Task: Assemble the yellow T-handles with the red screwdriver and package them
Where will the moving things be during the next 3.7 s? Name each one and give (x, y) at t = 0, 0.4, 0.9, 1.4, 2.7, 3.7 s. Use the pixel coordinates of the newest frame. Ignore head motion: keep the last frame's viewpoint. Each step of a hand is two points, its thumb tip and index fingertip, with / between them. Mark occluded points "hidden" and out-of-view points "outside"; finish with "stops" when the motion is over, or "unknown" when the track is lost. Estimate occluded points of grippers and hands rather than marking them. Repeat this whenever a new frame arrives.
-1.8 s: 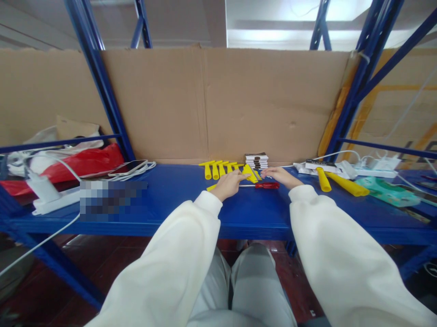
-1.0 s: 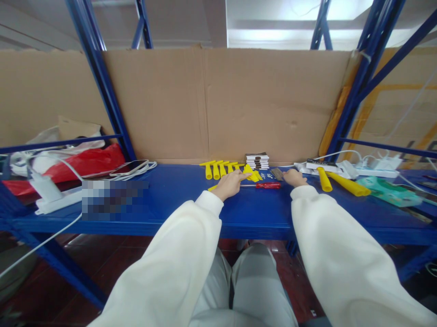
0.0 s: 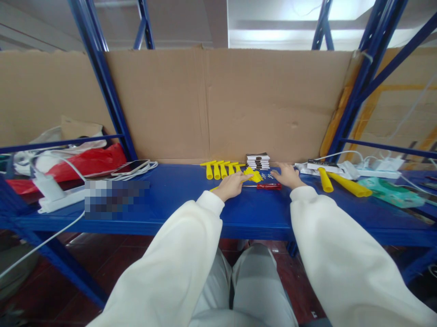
yellow T-handle scraper: (240, 178) (242, 181) (230, 169) (238, 169) (252, 161) (203, 168)
left hand: (240, 181)/(252, 175) (245, 183)/(259, 174) (230, 174)/(234, 156) (235, 177)/(242, 159) (239, 171)/(240, 162) (206, 177)/(206, 173)
right hand: (271, 172)/(273, 162) (263, 175)/(250, 170) (255, 172)/(256, 168) (250, 165)/(250, 167) (274, 153)/(275, 156) (265, 158)/(268, 159)

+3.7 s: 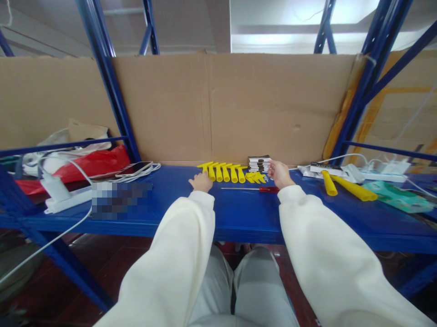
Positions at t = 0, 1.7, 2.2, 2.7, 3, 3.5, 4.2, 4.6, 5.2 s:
yellow T-handle scraper: (328, 183) (326, 178) (305, 153) (238, 164) (238, 170) (234, 174) (211, 166) (208, 165) (222, 169)
black and white card sleeve: (322, 170) (321, 170) (310, 137) (223, 156) (231, 162) (231, 167) (232, 164) (256, 158) (257, 157)
left hand: (208, 179)/(208, 176) (222, 175)/(226, 168) (223, 173)/(225, 165) (225, 160)/(222, 156) (229, 163)/(230, 166) (227, 160)/(230, 162) (208, 157)/(218, 159) (220, 165)/(217, 161) (227, 166)/(221, 160)
right hand: (267, 161)/(270, 161) (308, 176)/(317, 172) (301, 164)/(309, 156) (240, 169)/(238, 159) (237, 176)/(239, 160) (240, 165)/(243, 169) (243, 159)/(250, 167) (265, 158)/(269, 157) (265, 152)/(266, 151)

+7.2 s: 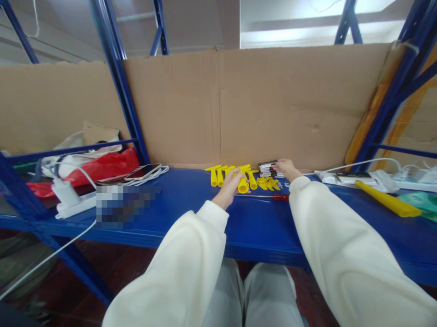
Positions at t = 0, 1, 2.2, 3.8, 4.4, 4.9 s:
yellow T-handle scraper: (242, 179) (238, 179) (232, 191) (230, 197) stops
red screwdriver: (279, 198) (279, 198) (281, 196) (287, 185) stops
left hand: (246, 173)/(241, 167) (243, 175)/(241, 164) (243, 179)/(241, 180) (239, 190)/(239, 190) stops
right hand: (273, 163)/(275, 158) (275, 166)/(277, 160) (274, 199)/(278, 194) (281, 189)/(283, 184) (281, 189)/(283, 185) (287, 190)/(286, 187)

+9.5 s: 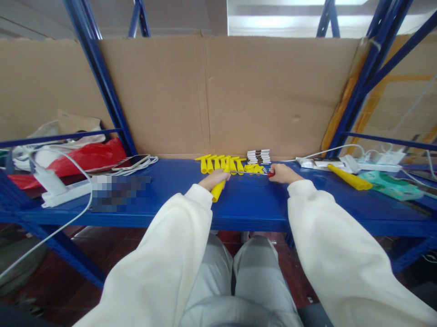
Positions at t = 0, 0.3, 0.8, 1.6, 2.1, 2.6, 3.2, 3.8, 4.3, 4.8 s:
yellow T-handle scraper: (220, 183) (221, 183) (221, 184) (221, 183) (224, 183) (242, 185) (241, 187) (238, 185) (246, 181) (235, 180)
left hand: (227, 181)/(227, 178) (228, 181)/(227, 179) (228, 181)/(227, 179) (228, 180)/(228, 178) (232, 178)/(234, 175) (250, 180)/(254, 176) (250, 181)/(251, 178) (245, 179)/(247, 175) (256, 175)/(258, 174) unknown
right hand: (272, 179)/(269, 176) (271, 178)/(269, 176) (272, 179)/(271, 177) (273, 178)/(270, 177) (267, 184)/(264, 182) (254, 169)/(252, 170) (255, 170)/(251, 171) (274, 169)/(272, 170) stops

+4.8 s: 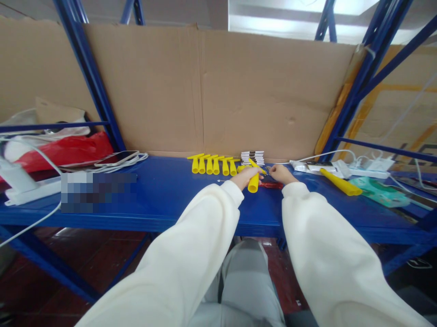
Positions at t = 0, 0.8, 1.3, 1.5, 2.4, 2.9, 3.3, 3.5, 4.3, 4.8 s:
yellow T-handle scraper: (227, 181) (210, 178) (210, 182) stops
red screwdriver: (268, 184) (268, 184) (262, 185) (261, 185) (262, 174) stops
right hand: (268, 172)/(267, 174) (266, 177)/(259, 179) (255, 184)/(259, 184) (255, 186)/(258, 185) (257, 180)/(262, 174) (257, 179)/(261, 174) (257, 178)/(261, 174) (257, 179)/(261, 174) (261, 176)/(263, 175) (262, 176)/(261, 173)

